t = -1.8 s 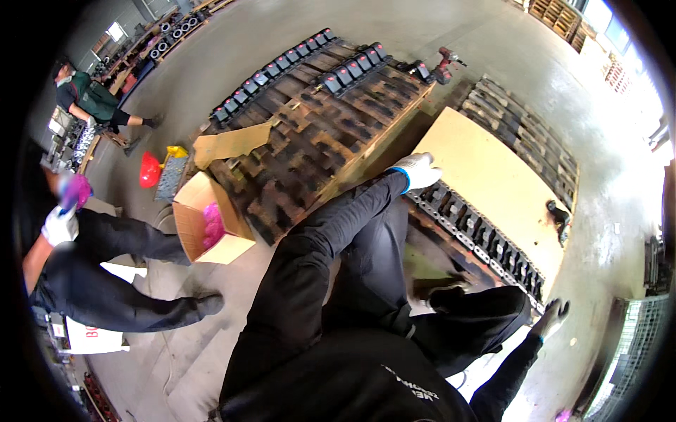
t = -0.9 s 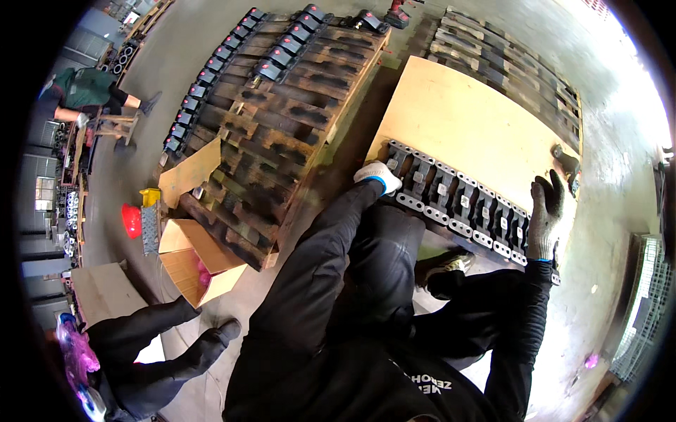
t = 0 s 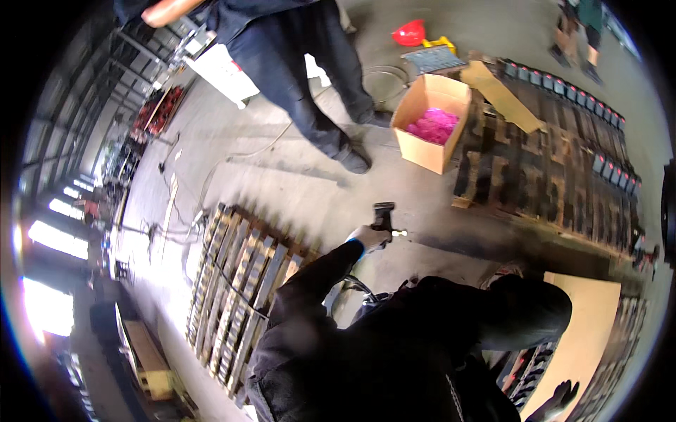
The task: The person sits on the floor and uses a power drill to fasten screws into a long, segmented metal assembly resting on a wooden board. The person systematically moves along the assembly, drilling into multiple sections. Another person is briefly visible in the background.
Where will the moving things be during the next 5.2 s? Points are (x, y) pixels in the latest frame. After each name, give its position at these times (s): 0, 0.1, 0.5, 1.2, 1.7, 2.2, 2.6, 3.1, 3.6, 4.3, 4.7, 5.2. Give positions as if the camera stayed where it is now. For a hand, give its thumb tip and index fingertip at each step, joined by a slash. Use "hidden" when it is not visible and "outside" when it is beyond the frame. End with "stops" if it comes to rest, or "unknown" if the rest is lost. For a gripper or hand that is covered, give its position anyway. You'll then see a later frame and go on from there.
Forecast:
black metal mounting bracket: (382, 222) (367, 221) (316, 262) hidden hidden hidden hidden hidden hidden hidden hidden hidden
black metal mounting bracket: (559, 326) (559, 326) (559, 326) (559, 326) (559, 326) (562, 323) (553, 312) (580, 271) (453, 216) (308, 261) (322, 276) hidden
left hand: (401, 231)/(397, 238) (375, 234)/(372, 241) (313, 250)/(315, 252) (302, 263)/(304, 270) (542, 213)/(552, 195) (548, 332)/(563, 315) (538, 316)/(552, 292) (570, 265)/(567, 253) (433, 223)/(426, 215) (311, 264)/(311, 267) (326, 284)/(323, 288) (365, 208)/(360, 194)
right hand: (569, 390)/(579, 387) (572, 385)/(583, 382) (570, 394)/(579, 388) (555, 404)/(566, 401) (557, 414)/(569, 419) outside outside outside (564, 404)/(575, 402) (562, 384)/(572, 376) (553, 395)/(564, 387) (562, 410)/(573, 409)

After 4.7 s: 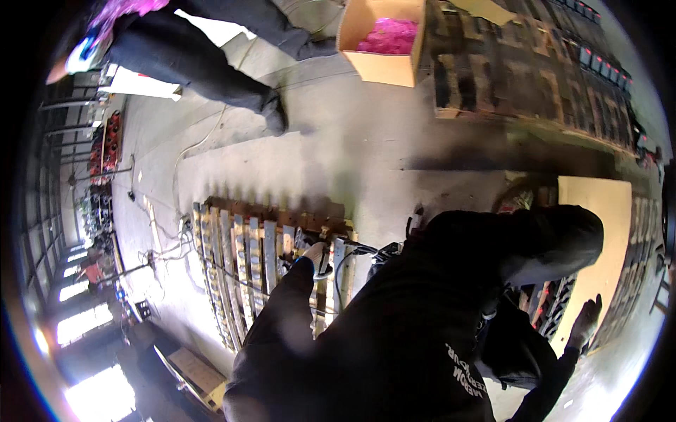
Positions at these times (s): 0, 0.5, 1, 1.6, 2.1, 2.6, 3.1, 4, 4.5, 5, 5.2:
black metal mounting bracket: (574, 253) (574, 253) (574, 253) (561, 233) (603, 190) (516, 124) (385, 179) (321, 253) hidden hidden hidden
left hand: (321, 248)/(320, 255) (331, 153)/(321, 140) (598, 263)/(610, 244) (550, 244)/(560, 215) (598, 196)/(593, 182) (524, 108)/(529, 130) (385, 180)/(391, 192) (336, 260)/(320, 257) (337, 222)/(330, 222) (593, 152)/(595, 139) (613, 265)/(622, 259)
right hand: (585, 302)/(593, 292) (600, 325)/(610, 323) (604, 347)/(610, 355) (611, 347)/(617, 356) (611, 354)/(616, 361) (602, 329)/(613, 327) (583, 302)/(591, 293) (572, 316)/(579, 308) (575, 327)/(581, 324) (574, 333)/(584, 331) (568, 325)/(576, 323)

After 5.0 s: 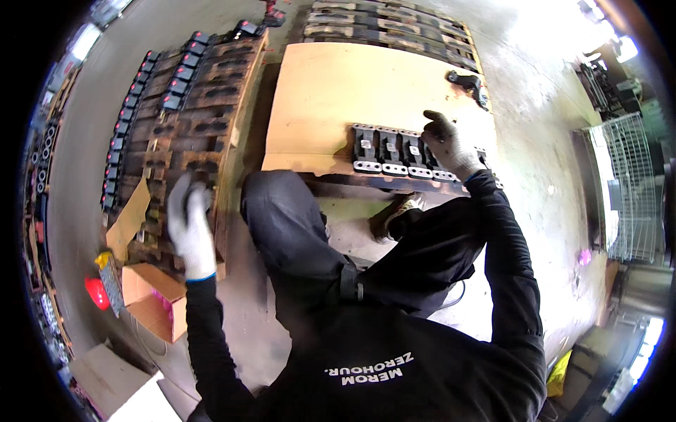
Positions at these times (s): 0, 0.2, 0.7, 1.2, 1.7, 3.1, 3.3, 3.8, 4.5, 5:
black metal mounting bracket: (484, 160) (484, 160) (484, 160) (484, 165) (507, 207) (393, 398) hidden hidden hidden hidden
black metal mounting bracket: (469, 162) (469, 162) (469, 162) (469, 162) (469, 162) (469, 162) (469, 162) (469, 162) (466, 162) (492, 281)
left hand: (199, 196)/(193, 183) (310, 134)/(305, 114) (303, 94)/(300, 86) (335, 96)/(330, 88) (333, 86)/(326, 81) (294, 52)/(294, 53) (330, 62)/(336, 70) (341, 85)/(339, 77) (317, 86)/(314, 81) (340, 76)/(342, 72)
right hand: (428, 134)/(429, 116) (421, 140)/(421, 125) (486, 167)/(496, 162) (478, 186)/(487, 179) (496, 226)/(493, 235) (397, 396)/(393, 401) (398, 361)/(395, 364) (506, 305)/(512, 303) (465, 179)/(471, 182) (474, 287)/(470, 286)

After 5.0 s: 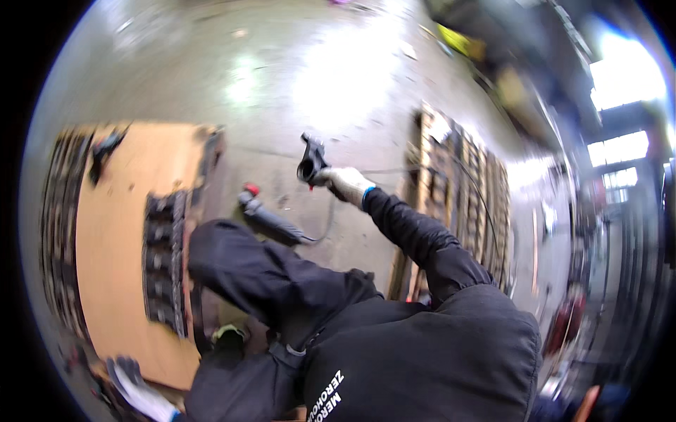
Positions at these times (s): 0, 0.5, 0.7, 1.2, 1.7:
black metal mounting bracket: (314, 166) (456, 258) hidden hidden hidden
left hand: (116, 373)/(110, 359) (111, 351)/(106, 339) (114, 368)/(113, 358) (124, 366)/(118, 357) (126, 375)/(121, 367)
right hand: (319, 184)/(317, 187) (454, 248)/(453, 252) (432, 238)/(446, 240) (203, 197)/(202, 170) (184, 193)/(191, 178)

